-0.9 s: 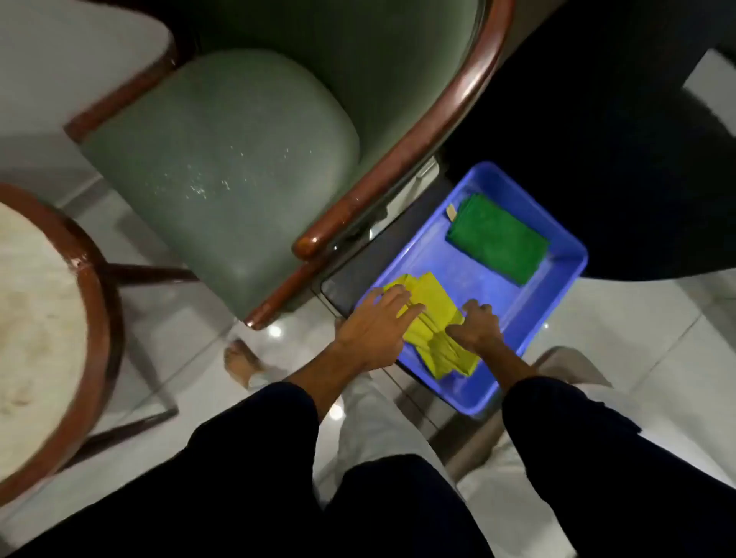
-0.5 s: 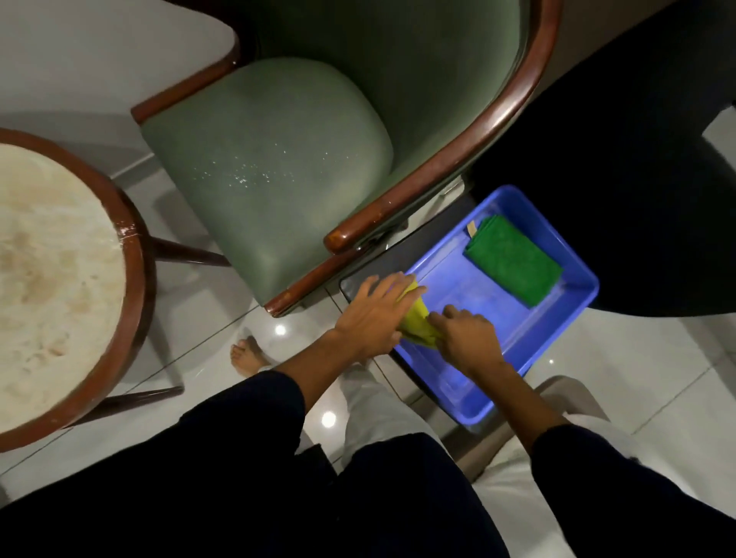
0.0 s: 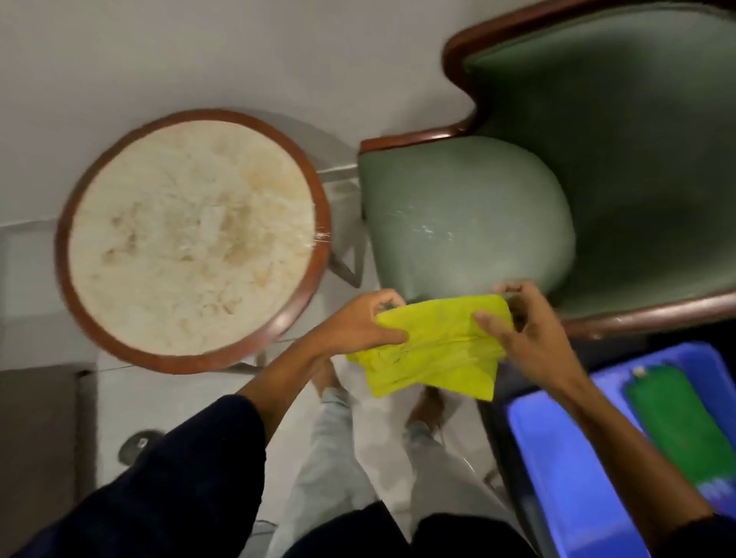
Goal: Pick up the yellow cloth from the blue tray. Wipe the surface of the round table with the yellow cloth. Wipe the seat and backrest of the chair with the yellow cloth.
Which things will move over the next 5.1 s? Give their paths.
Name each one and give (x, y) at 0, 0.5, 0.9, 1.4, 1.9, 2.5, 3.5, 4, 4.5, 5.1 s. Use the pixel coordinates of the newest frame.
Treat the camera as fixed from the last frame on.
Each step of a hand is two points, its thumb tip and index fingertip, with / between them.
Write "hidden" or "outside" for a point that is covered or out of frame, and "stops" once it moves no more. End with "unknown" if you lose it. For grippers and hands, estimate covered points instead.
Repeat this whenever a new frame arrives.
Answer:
yellow cloth: (435, 345) (303, 260) (271, 172) (310, 208) (259, 262) (398, 249) (523, 237) (483, 279) (417, 251) (710, 248)
left hand: (399, 343)/(399, 321) (221, 247)/(209, 233) (207, 248)/(192, 233) (198, 246)/(186, 227) (238, 257)/(221, 221) (376, 283)/(363, 248) (349, 210)/(343, 194) (350, 207)/(345, 197) (370, 190)/(364, 185) (672, 260)/(662, 254)
right hand: (459, 318)/(470, 296) (292, 254)/(327, 239) (252, 166)/(265, 145) (294, 195)/(305, 173) (289, 249)/(321, 244) (415, 242)/(431, 230) (503, 230)/(529, 234) (471, 289)/(492, 281) (438, 269)/(455, 258) outside

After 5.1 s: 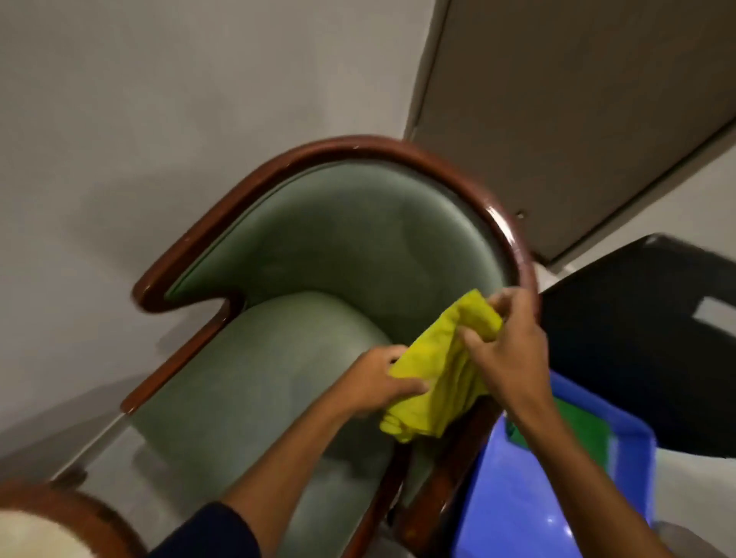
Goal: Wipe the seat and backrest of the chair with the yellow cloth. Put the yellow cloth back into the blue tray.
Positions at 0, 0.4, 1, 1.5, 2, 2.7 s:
yellow cloth: (443, 368) (454, 259) (444, 228) (369, 224) (353, 391) (438, 503)
left hand: (430, 394)/(423, 377) (371, 240)/(365, 203) (283, 232)/(249, 173) (279, 243)/(251, 176) (274, 300)/(250, 240) (466, 491)/(484, 472)
right hand: (458, 328)/(485, 306) (463, 263)/(506, 220) (420, 205)/(465, 177) (366, 228)/(345, 196) (364, 351)/(363, 354) (528, 429)/(454, 423)

